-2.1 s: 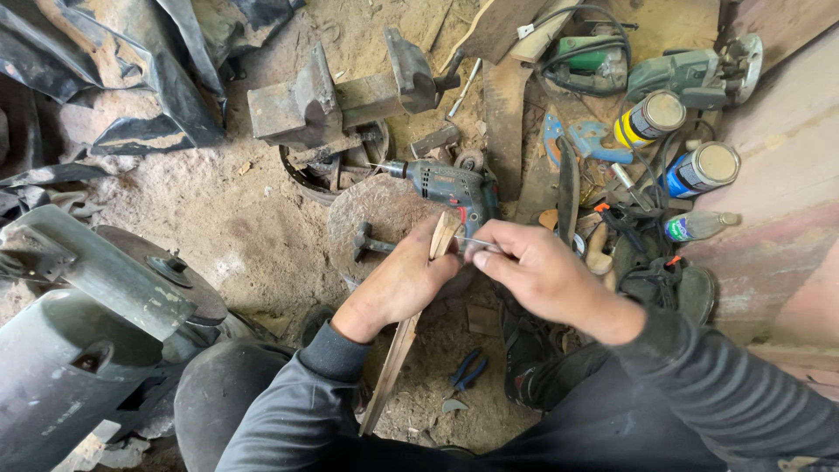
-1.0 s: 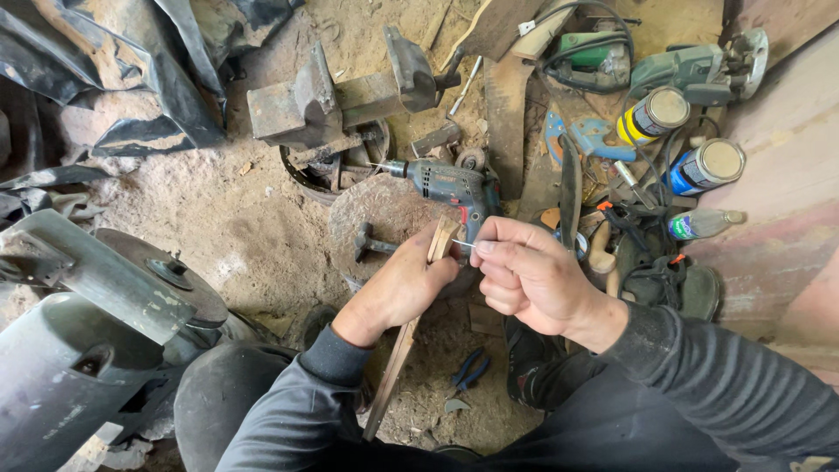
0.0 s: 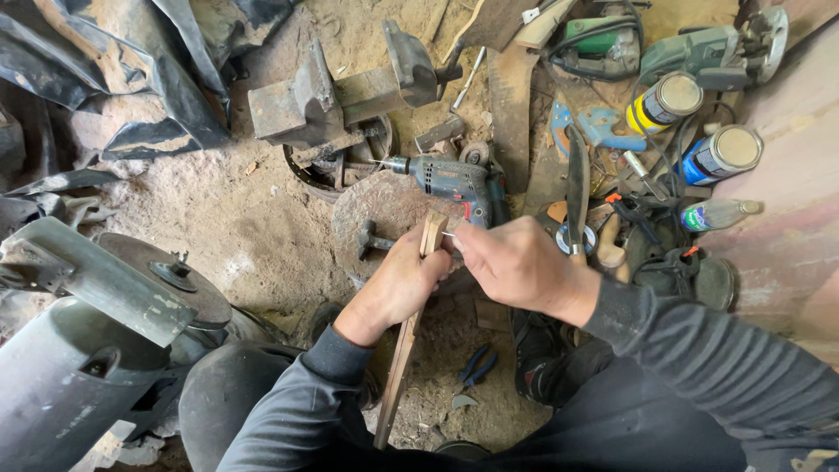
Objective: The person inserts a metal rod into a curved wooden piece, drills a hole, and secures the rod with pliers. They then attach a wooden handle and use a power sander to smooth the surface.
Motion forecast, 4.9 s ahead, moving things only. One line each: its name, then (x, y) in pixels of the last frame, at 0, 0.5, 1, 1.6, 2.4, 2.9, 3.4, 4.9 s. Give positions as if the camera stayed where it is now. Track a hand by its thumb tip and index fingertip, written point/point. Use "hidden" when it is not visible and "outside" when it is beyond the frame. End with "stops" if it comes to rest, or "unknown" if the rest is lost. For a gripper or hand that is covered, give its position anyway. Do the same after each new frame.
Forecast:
curved wooden knife sheath: (408, 330) (408, 331) (428, 353) (419, 338) (410, 324) (398, 268) (404, 263) (440, 335)
thin bent metal rod: (451, 235) (446, 236) (448, 239) (451, 245) hidden hidden hidden (468, 239)
left hand: (441, 258)/(450, 249) (444, 257)/(450, 245) (469, 266)/(437, 235) (463, 269)/(471, 241) (445, 245)/(422, 215) (449, 237)/(396, 197) (446, 232)/(396, 190) (482, 279)/(494, 245)
right hand: (462, 243)/(457, 228) (457, 242)/(459, 238) (491, 230)/(482, 239) (492, 246)/(487, 255) (493, 221)/(492, 201) unknown

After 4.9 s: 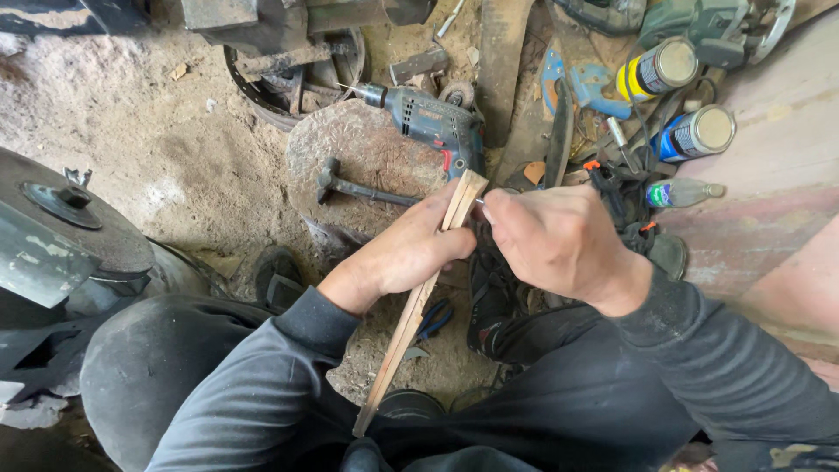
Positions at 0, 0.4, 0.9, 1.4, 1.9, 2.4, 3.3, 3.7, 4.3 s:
curved wooden knife sheath: (417, 302) (411, 305) (406, 312) (408, 328) (329, 302) (391, 298) (306, 268) (302, 252) (314, 238)
thin bent metal rod: (481, 202) (480, 203) (473, 230) (481, 256) (605, 268) (515, 237) (408, 203) (369, 191) hidden
gray electric drill with red trigger: (437, 122) (437, 122) (437, 122) (437, 122) (437, 122) (437, 122) (423, 121) (505, 107) (527, 248)
left hand: (471, 244)/(486, 206) (465, 242)/(474, 199) (451, 270)/(473, 228) (453, 291)/(466, 265) (357, 233)/(366, 205) (410, 218)/(435, 186) (325, 203)/(359, 151) (312, 190)/(345, 139) (337, 174)/(344, 121)
right hand: (493, 214)/(492, 200) (496, 202)/(489, 215) (489, 237)/(483, 240) (501, 261)/(503, 254) (614, 273)/(595, 269) (525, 245)/(514, 251) (427, 133)/(433, 140) (537, 150)/(541, 126) (559, 326)/(544, 297)

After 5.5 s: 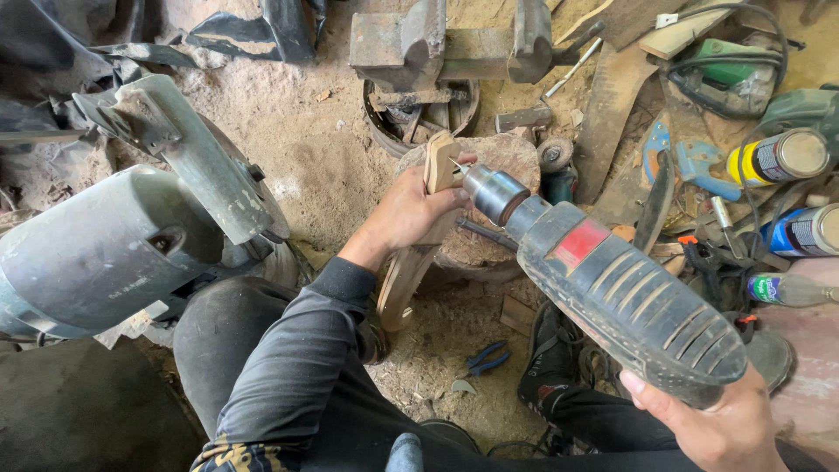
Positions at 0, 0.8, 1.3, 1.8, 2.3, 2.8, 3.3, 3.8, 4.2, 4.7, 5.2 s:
curved wooden knife sheath: (417, 249) (416, 253) (419, 259) (418, 257) (420, 261) (420, 260) (415, 259) (416, 255) (421, 258) (414, 265) (400, 244)
gray electric drill with red trigger: (616, 295) (601, 299) (595, 294) (601, 295) (598, 291) (602, 288) (602, 292) (595, 287) (585, 277) (576, 279) (621, 223)
left hand: (467, 197)/(476, 158) (468, 202)/(478, 167) (472, 209)/(475, 203) (472, 201)/(469, 195) (471, 213)/(475, 202) (475, 207)/(477, 202) (469, 203)/(472, 197) (468, 202)/(469, 198) (468, 205)/(470, 203) (459, 208)/(461, 207) (420, 174)/(422, 165)
right hand: (635, 386)/(636, 353) (633, 387)/(627, 355) (624, 379)/(619, 353) (630, 380)/(626, 354) (625, 374)/(623, 349) (630, 374)/(624, 351) (629, 376)/(624, 354) (622, 371)/(618, 348) (612, 362)/(610, 340) (602, 359)/(601, 347) (637, 297)/(615, 272)

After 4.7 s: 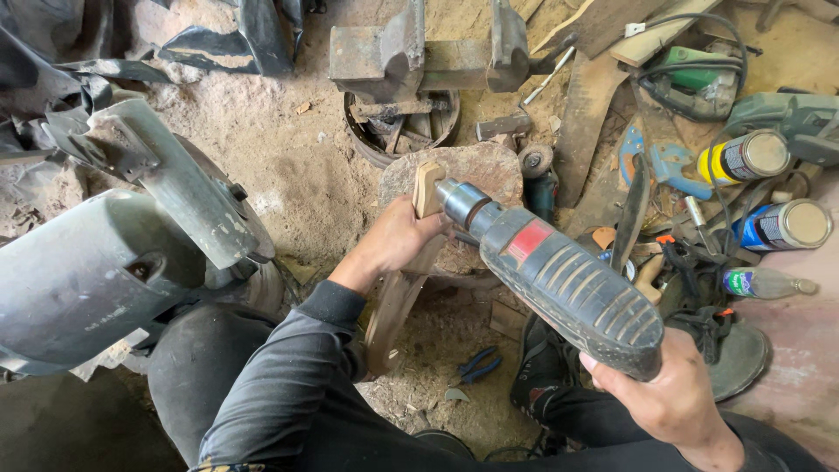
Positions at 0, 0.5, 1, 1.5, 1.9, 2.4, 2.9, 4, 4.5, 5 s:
curved wooden knife sheath: (402, 278) (388, 257) (394, 262) (402, 253) (403, 252) (414, 266) (483, 254) (518, 311) (515, 295) (507, 284)
thin bent metal rod: hidden (469, 219) (469, 219) (469, 219) (464, 218) (497, 214) (568, 207) (591, 244) (580, 245) (571, 247)
gray electric drill with red trigger: (564, 286) (604, 229) (521, 180) stops
left hand: (445, 219)/(447, 218) (406, 187)/(407, 177) (428, 194)/(421, 189) (441, 194)/(435, 174) (444, 193)/(438, 167) (466, 208)/(422, 161) (504, 218)/(491, 185) (536, 260)/(535, 247) (532, 259)/(519, 249) (524, 259)/(506, 250)
right hand: (593, 364)/(591, 352) (622, 301)/(601, 277) (536, 199)/(519, 206) (529, 200)/(544, 206) (457, 218)/(471, 214) (460, 198)/(469, 188) (580, 221)/(579, 221) (562, 261)/(567, 241) (557, 263)/(558, 244) (548, 257)/(549, 246)

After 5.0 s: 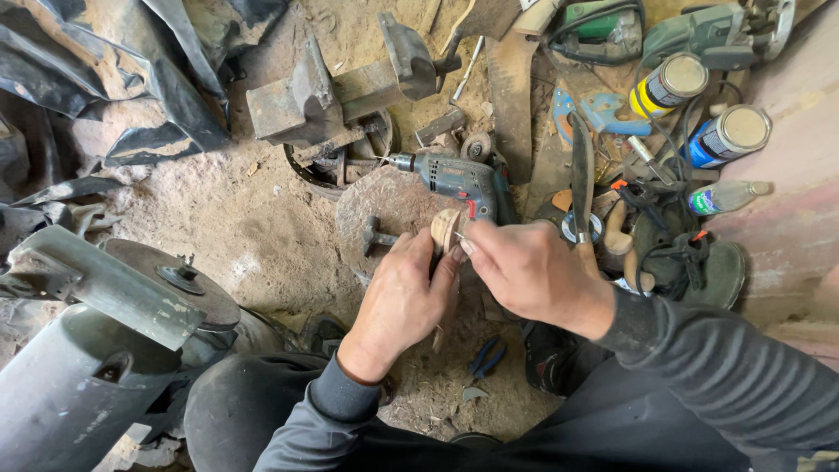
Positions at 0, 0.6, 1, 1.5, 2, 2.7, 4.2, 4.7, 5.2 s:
curved wooden knife sheath: (447, 282) (440, 282) (437, 276) (440, 296) (428, 292) (429, 291) (469, 317) (476, 335) (474, 346)
left hand: (455, 254)/(438, 250) (447, 256)/(435, 251) (445, 256)/(432, 253) (444, 253)/(426, 256) (439, 255)/(420, 252) (438, 255)/(423, 252) (482, 278)/(465, 262) (502, 281)/(486, 274) (498, 287)/(503, 269)
right hand: (470, 247)/(469, 236) (456, 238)/(457, 234) (451, 236)/(446, 242) (467, 238)/(466, 252) (458, 244)/(463, 260) (457, 252)/(461, 258) (517, 221)/(515, 249) (540, 239)/(524, 248) (543, 258)/(530, 261)

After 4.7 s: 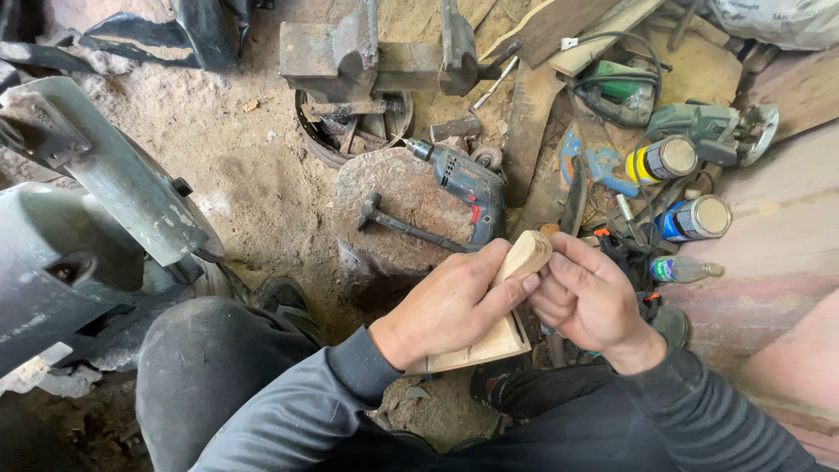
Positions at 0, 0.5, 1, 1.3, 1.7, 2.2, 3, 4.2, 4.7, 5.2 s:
curved wooden knife sheath: (488, 330) (487, 340) (483, 348) (481, 349) (482, 348) (487, 337) (325, 236) (427, 292) (416, 322) (433, 337)
blue-handled pliers: hidden hidden hidden hidden hidden hidden (432, 364) (476, 300) (533, 289) (545, 293)
left hand: (531, 284)/(508, 275) (532, 289)/(530, 274) (533, 297)/(516, 285) (530, 306)/(517, 282) (520, 313)/(501, 286) (510, 301)/(499, 269) (351, 204)/(347, 195) (369, 147)/(395, 142) (465, 228)/(457, 181) (486, 262)/(479, 203)
right hand: (562, 257)/(542, 261) (562, 274)/(548, 275) (558, 277)/(552, 269) (551, 286)/(540, 283) (540, 287)/(528, 278) (554, 281)/(524, 274) (435, 362)/(426, 346) (453, 334)/(457, 311) (535, 328)/(509, 326) (556, 321)/(531, 331)

